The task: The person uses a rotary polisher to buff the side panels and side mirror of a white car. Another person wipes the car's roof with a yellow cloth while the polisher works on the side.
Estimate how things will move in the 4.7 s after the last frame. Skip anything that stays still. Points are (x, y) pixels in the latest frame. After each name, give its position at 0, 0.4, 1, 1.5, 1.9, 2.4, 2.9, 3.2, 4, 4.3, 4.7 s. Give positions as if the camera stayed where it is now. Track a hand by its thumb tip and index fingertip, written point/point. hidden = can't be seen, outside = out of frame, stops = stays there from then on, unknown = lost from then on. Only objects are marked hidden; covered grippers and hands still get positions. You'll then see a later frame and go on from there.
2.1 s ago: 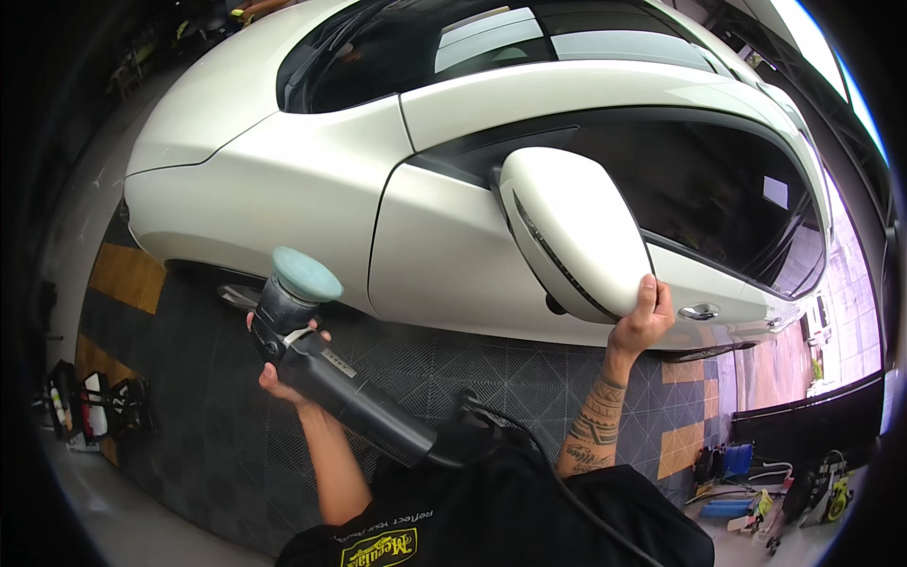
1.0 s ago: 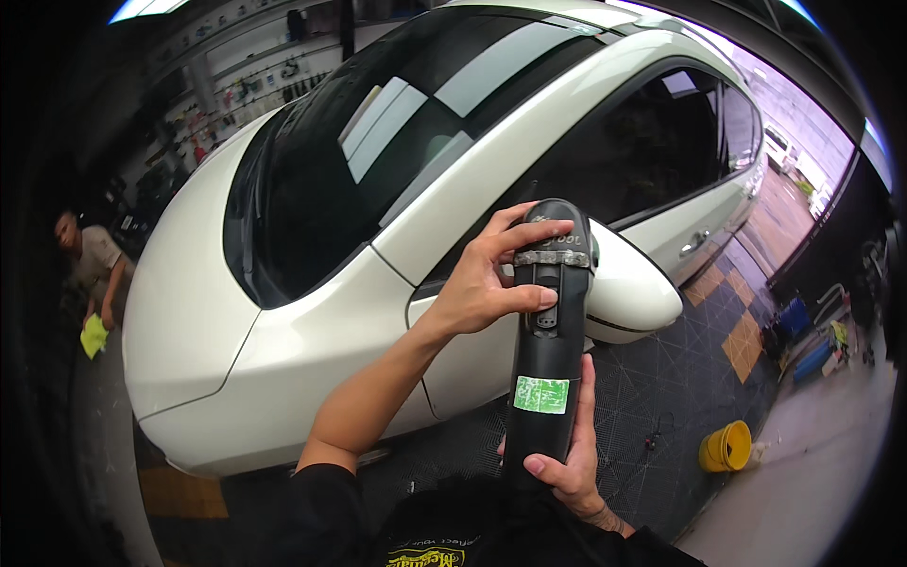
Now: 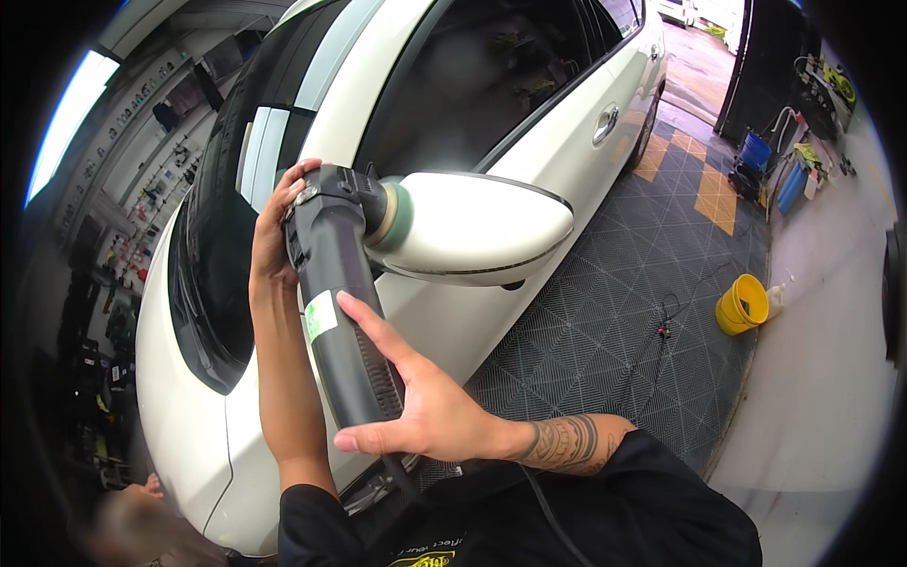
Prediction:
black rotary polisher with green pad: (340, 283) (371, 267) (517, 288) (620, 305) (566, 323) (396, 268) (348, 299) (365, 327) (513, 360) (584, 331) (619, 296)
left hand: (298, 182)/(320, 161) (326, 157)/(350, 141) (436, 160)/(445, 139) (556, 218)/(552, 177) (525, 303)/(528, 256) (315, 197)/(340, 173) (275, 266)/(279, 237) (297, 316)/(290, 271) (423, 399)/(395, 356) (530, 387)/(483, 346) (612, 340)/(552, 324)
right hand: (342, 451)/(346, 296) (380, 457)/(377, 288) (583, 478)/(544, 333) (698, 418)/(638, 343) (674, 424)/(647, 365) (491, 455)/(438, 320) (413, 459)/(372, 356) (456, 449)/(417, 350) (634, 387)/(577, 337) (681, 332)/(630, 294) (703, 270)/(658, 249)

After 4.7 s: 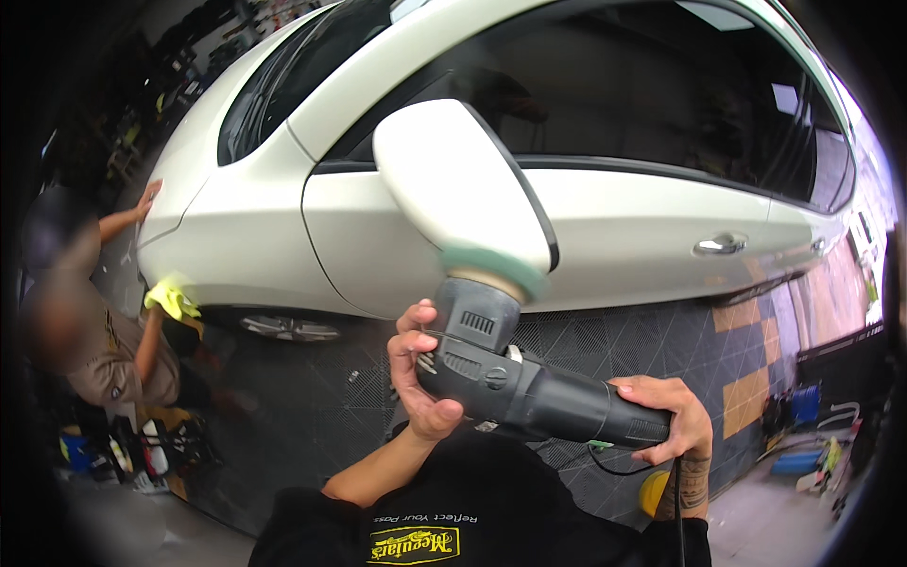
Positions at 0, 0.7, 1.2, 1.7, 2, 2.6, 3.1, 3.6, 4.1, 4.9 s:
black rotary polisher with green pad: (522, 386) (438, 346) (366, 281) (374, 291) (386, 296) (390, 302) (381, 296) (383, 302) (392, 305) (381, 300)
left hand: (454, 411)/(427, 339) (366, 316)/(389, 268) (322, 223)/(358, 192) (331, 235)/(361, 203) (336, 244)/(369, 210) (335, 244)/(367, 211) (326, 243)/(358, 208) stops
right hand: (634, 457)/(616, 391) (515, 482)/(516, 404) (403, 433)/(444, 329) (424, 442)/(453, 339) (441, 444)/(463, 343) (451, 443)/(469, 340) (440, 446)/(463, 343) (444, 454)/(468, 342) (450, 449)/(476, 348) (437, 443)/(463, 342)

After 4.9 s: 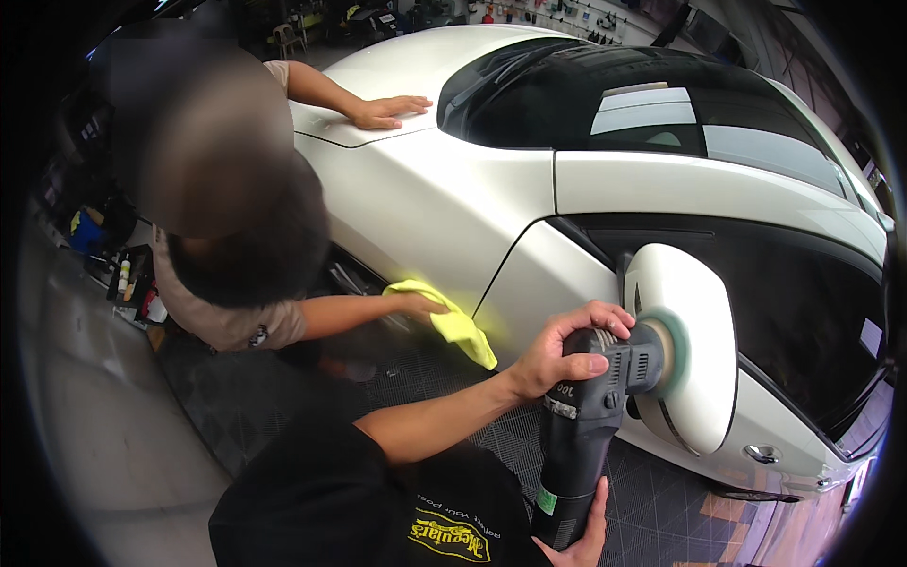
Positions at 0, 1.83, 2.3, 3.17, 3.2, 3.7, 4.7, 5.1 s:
black rotary polisher with green pad: (581, 422) (543, 375) (535, 394) (574, 432) (587, 427) (650, 375) (642, 214) (661, 191)
left hand: (599, 372)/(624, 336) (547, 260)/(572, 244) (516, 270)/(554, 267) (570, 294)/(598, 263) (588, 319)/(614, 261) (704, 195)/(704, 174) (667, 90)/(706, 121) (707, 94)/(737, 132)
right hand: (527, 536)/(602, 475) (484, 506)/(570, 425) (478, 530)/(556, 450) outside/(591, 465) outside/(599, 467) outside/(673, 374) (556, 346)/(668, 231) (579, 257)/(676, 202)

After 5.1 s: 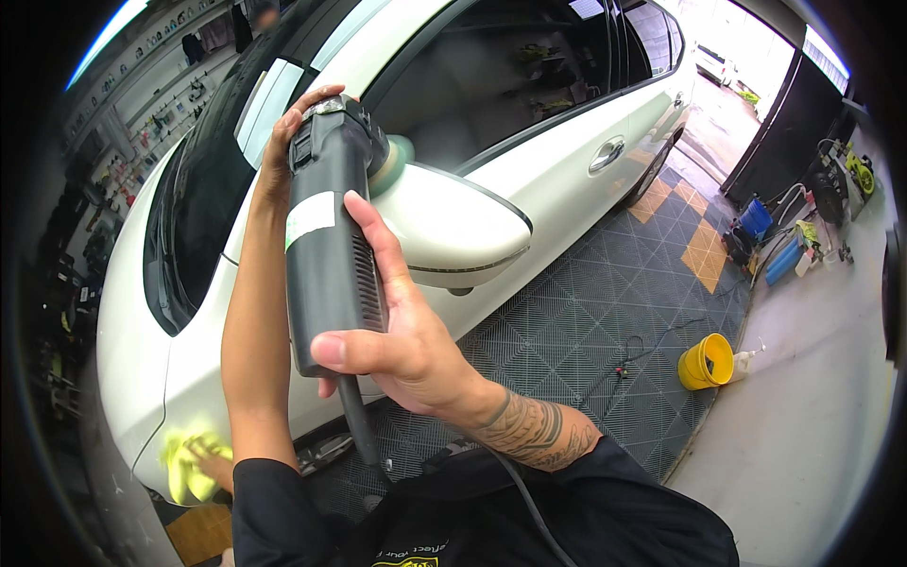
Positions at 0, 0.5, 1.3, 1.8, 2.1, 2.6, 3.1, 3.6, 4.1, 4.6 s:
black rotary polisher with green pad: (332, 213) (299, 206) (275, 234) (291, 239) (305, 240) (344, 265) (393, 271) (421, 231) (431, 192) (372, 196)
left hand: (294, 109)/(342, 87) (260, 118)/(321, 98) (236, 156)/(289, 122) (227, 187)/(271, 140) (236, 191)/(276, 139) (266, 199)/(297, 144) (303, 195)/(324, 138) (321, 151)/(340, 114) (350, 99)/(368, 82) (307, 114)/(339, 91)
right hand: (319, 349)/(343, 209) (239, 326)/(301, 200) (226, 355)/(268, 232) (253, 373)/(271, 247) (308, 385)/(305, 251) (417, 414)/(371, 281) (505, 414)/(434, 270) (542, 368)/(449, 237) (560, 318)/(469, 189) (470, 321)/(414, 189)

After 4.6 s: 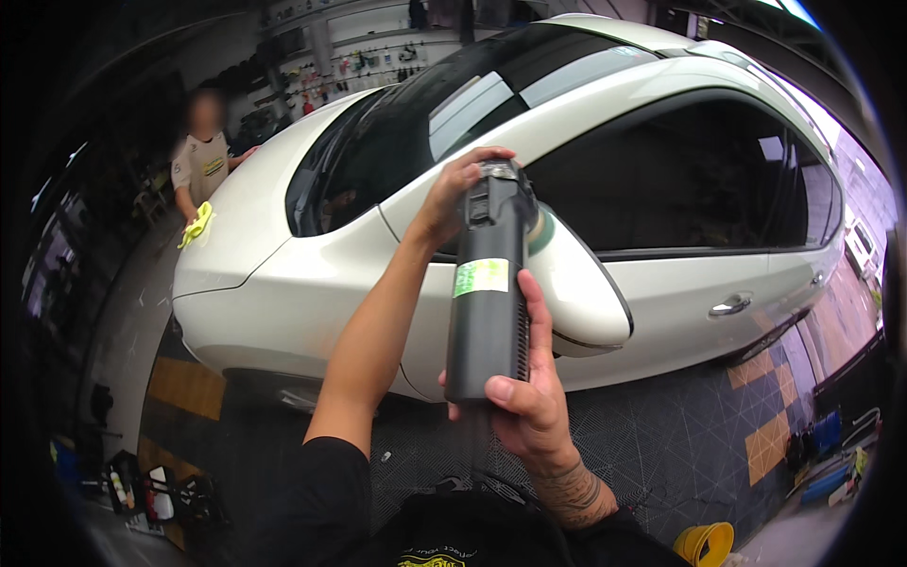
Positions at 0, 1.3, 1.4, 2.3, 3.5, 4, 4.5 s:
black rotary polisher with green pad: (492, 262) (448, 287) (458, 289) (544, 333) (467, 267) (460, 255) (494, 260)
left hand: (476, 171)/(513, 158) (418, 213)/(464, 182) (431, 210)/(475, 180) (502, 226)/(530, 191) (437, 186)/(480, 169) (448, 169)/(495, 158) (508, 162)/(546, 157)
right hand: (492, 385)/(523, 274) (414, 420)/(457, 318) (431, 422)/(471, 320) (554, 489)/(565, 351) (426, 383)/(471, 289) (406, 362)/(470, 274) (442, 369)/(524, 277)

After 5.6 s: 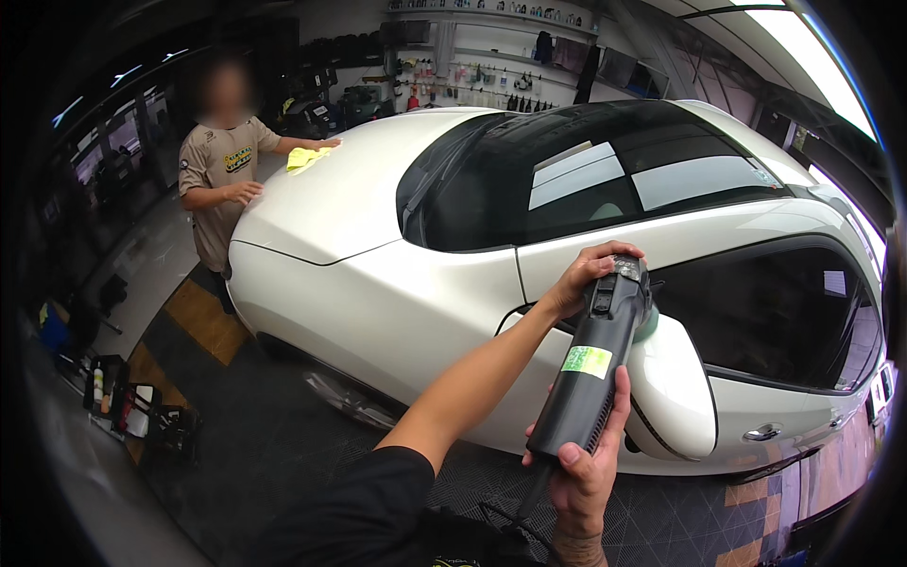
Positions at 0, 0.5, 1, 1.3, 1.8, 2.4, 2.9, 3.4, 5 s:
black rotary polisher with green pad: (598, 347) (580, 364) (586, 373) (600, 371) (638, 390) (650, 393) (652, 394) (608, 371) (675, 455)
left hand: (608, 266)/(638, 257) (589, 280)/(623, 265) (598, 289)/(629, 273) (617, 287)/(645, 274) (657, 296)/(676, 283) (669, 303)/(683, 285) (661, 298)/(674, 283) (600, 278)/(625, 262) (691, 330)/(694, 318)
right hand: (562, 449)/(616, 370) (541, 464)/(604, 384) (550, 478)/(616, 396) (567, 478)/(628, 394) (615, 511)/(657, 411) (621, 522)/(664, 420) (609, 514)/(645, 418) (575, 482)/(610, 391) outside/(686, 462)

